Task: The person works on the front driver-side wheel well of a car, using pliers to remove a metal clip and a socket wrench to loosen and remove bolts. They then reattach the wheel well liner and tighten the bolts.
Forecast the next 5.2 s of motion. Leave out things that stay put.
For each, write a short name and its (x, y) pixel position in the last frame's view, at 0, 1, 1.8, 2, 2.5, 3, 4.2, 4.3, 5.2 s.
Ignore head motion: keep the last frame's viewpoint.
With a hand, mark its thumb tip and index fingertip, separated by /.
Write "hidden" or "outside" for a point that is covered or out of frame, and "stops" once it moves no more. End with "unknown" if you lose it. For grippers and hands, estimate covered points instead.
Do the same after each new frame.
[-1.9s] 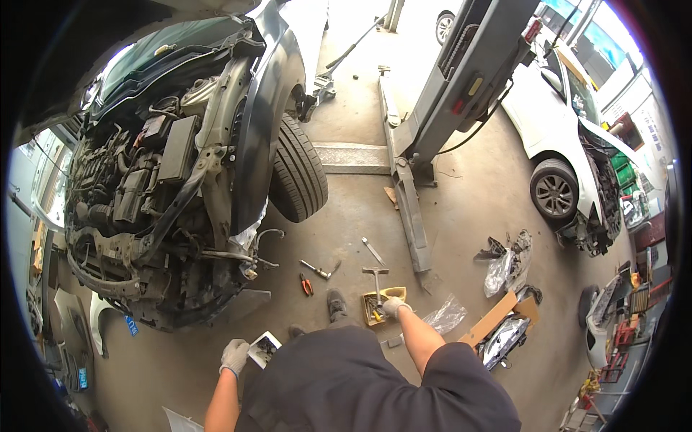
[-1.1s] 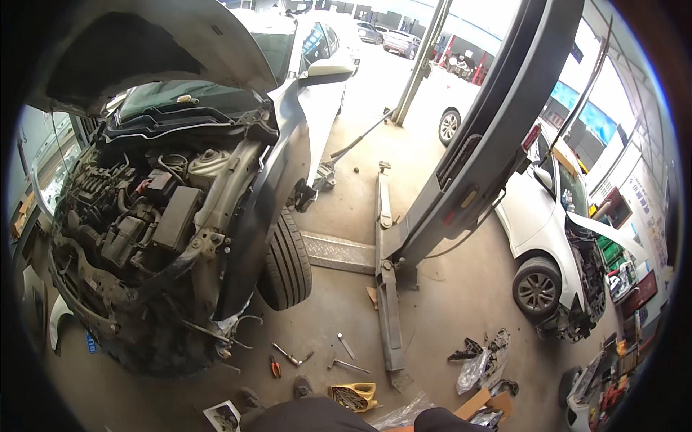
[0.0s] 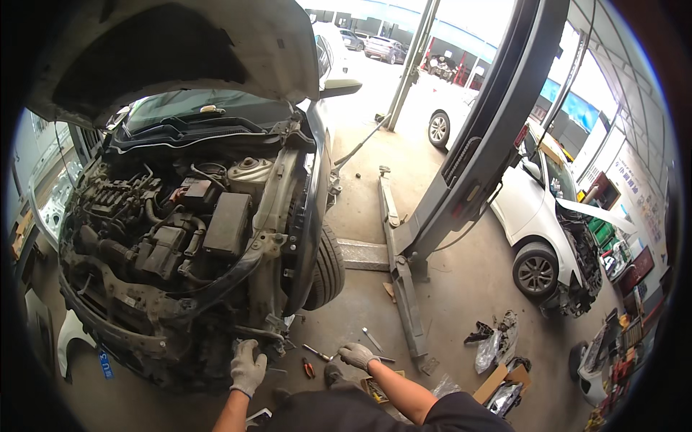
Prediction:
left hand: (261, 356)/(255, 344) (263, 374)/(254, 365) (265, 363)/(258, 356) (264, 348)/(256, 339) (290, 334)/(275, 316) (286, 331)/(270, 317) (302, 341)/(293, 325) (302, 340)/(294, 323) (282, 339)/(276, 320)
right hand: (341, 350)/(342, 354) (333, 342)/(337, 347) (346, 349)/(348, 354) (348, 348)/(351, 356) (316, 338)/(316, 341) (324, 351)/(325, 355) (302, 336)/(299, 330) (303, 333)/(300, 328) (299, 339)/(294, 331)

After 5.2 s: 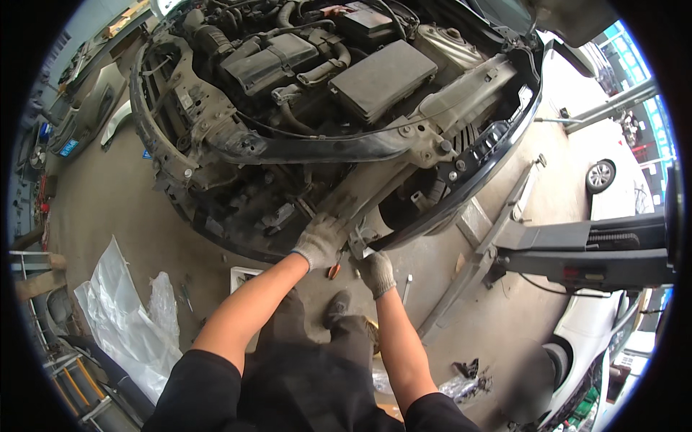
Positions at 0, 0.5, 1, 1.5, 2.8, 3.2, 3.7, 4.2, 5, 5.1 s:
left hand: (339, 246)/(351, 222) (333, 240)/(347, 220) (334, 236)/(345, 219) (337, 231)/(338, 222) (341, 239)/(342, 228) (351, 247)/(346, 232) (355, 248)/(346, 233) (337, 231)/(342, 220) stops
right hand: (355, 256)/(357, 245) (350, 232)/(353, 214) (340, 241)/(348, 215) (343, 237)/(346, 219) (355, 235)/(346, 231) (349, 232)/(342, 227) (352, 229)/(346, 228) (348, 230)/(342, 224) stops

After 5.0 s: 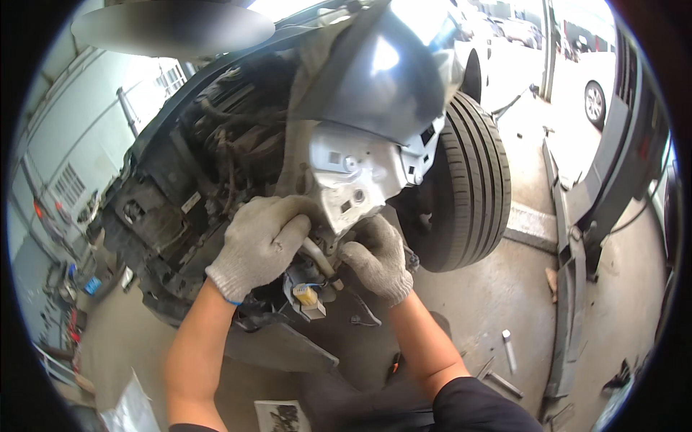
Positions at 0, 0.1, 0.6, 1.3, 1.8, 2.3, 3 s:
left hand: (301, 220)/(307, 211) (302, 221)/(306, 213) (335, 253)/(328, 218) (342, 241)/(331, 220) (341, 246)/(329, 216) (343, 245)/(329, 224) (343, 248)/(322, 234)
right hand: (341, 245)/(339, 235) (335, 242)/(333, 234) (338, 235)/(331, 240) (372, 236)/(358, 222) (349, 234)/(341, 231) (356, 223)/(346, 233) (380, 211)/(365, 212)

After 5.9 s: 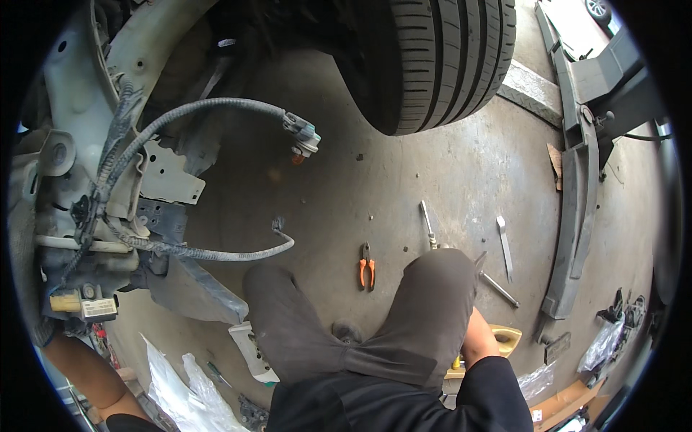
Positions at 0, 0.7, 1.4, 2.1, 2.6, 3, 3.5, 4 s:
socket driver with black and yellow handle: (430, 230) (430, 230) (430, 230) (430, 230) (430, 230) (430, 230) (423, 237) (488, 224)
small silver bolt: hidden hidden hidden hidden (117, 385) (280, 335) (325, 302) (300, 291)
right hand: (434, 254)/(442, 251) (479, 207)/(482, 200) (66, 299)/(28, 288) (67, 282)/(39, 280) (109, 332)/(65, 319) (438, 259)/(445, 252) (432, 260)/(433, 252) (501, 252)/(500, 217)

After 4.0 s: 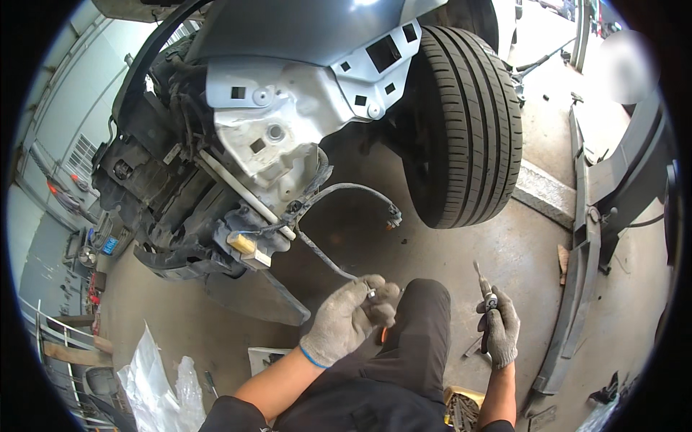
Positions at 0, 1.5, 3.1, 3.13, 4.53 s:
socket driver with black and yellow handle: (488, 296) (432, 293) (376, 215) stops
small silver bolt: (371, 293) (343, 244) (301, 189) (297, 188) hidden
left hand: (357, 284)/(378, 281) (329, 267)/(356, 243) (275, 176)/(273, 143) (278, 176)/(275, 145) (247, 170)/(268, 155)
right hand: (492, 311)/(495, 288) (469, 328)/(463, 296) (415, 243)/(414, 209) (420, 238)/(418, 204) (402, 247)/(376, 199)

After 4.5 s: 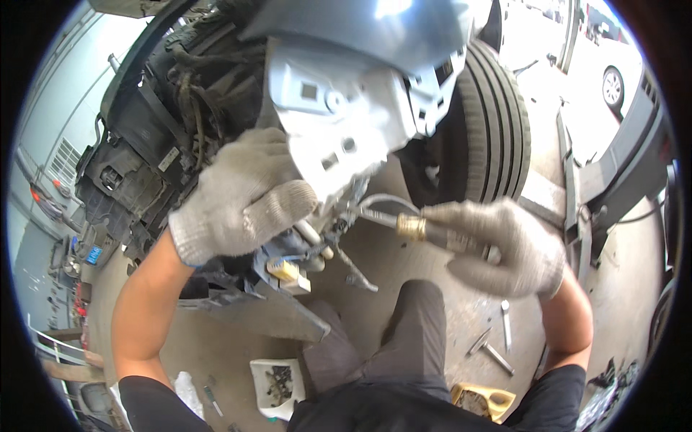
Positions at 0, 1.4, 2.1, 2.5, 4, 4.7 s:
socket driver with black and yellow handle: (419, 229) (414, 270) (420, 280) (436, 269) (453, 322) (471, 309)
left hand: (311, 188)/(316, 166) (409, 241)/(425, 225) (408, 243)/(437, 230) (427, 232)/(441, 218) (419, 261)/(423, 270) (423, 275)/(428, 279)
right hand: (461, 264)/(432, 216) (430, 314)/(426, 288) (425, 301)/(421, 299) (433, 291)/(448, 271) (445, 356)/(434, 353) (455, 326)/(448, 331)

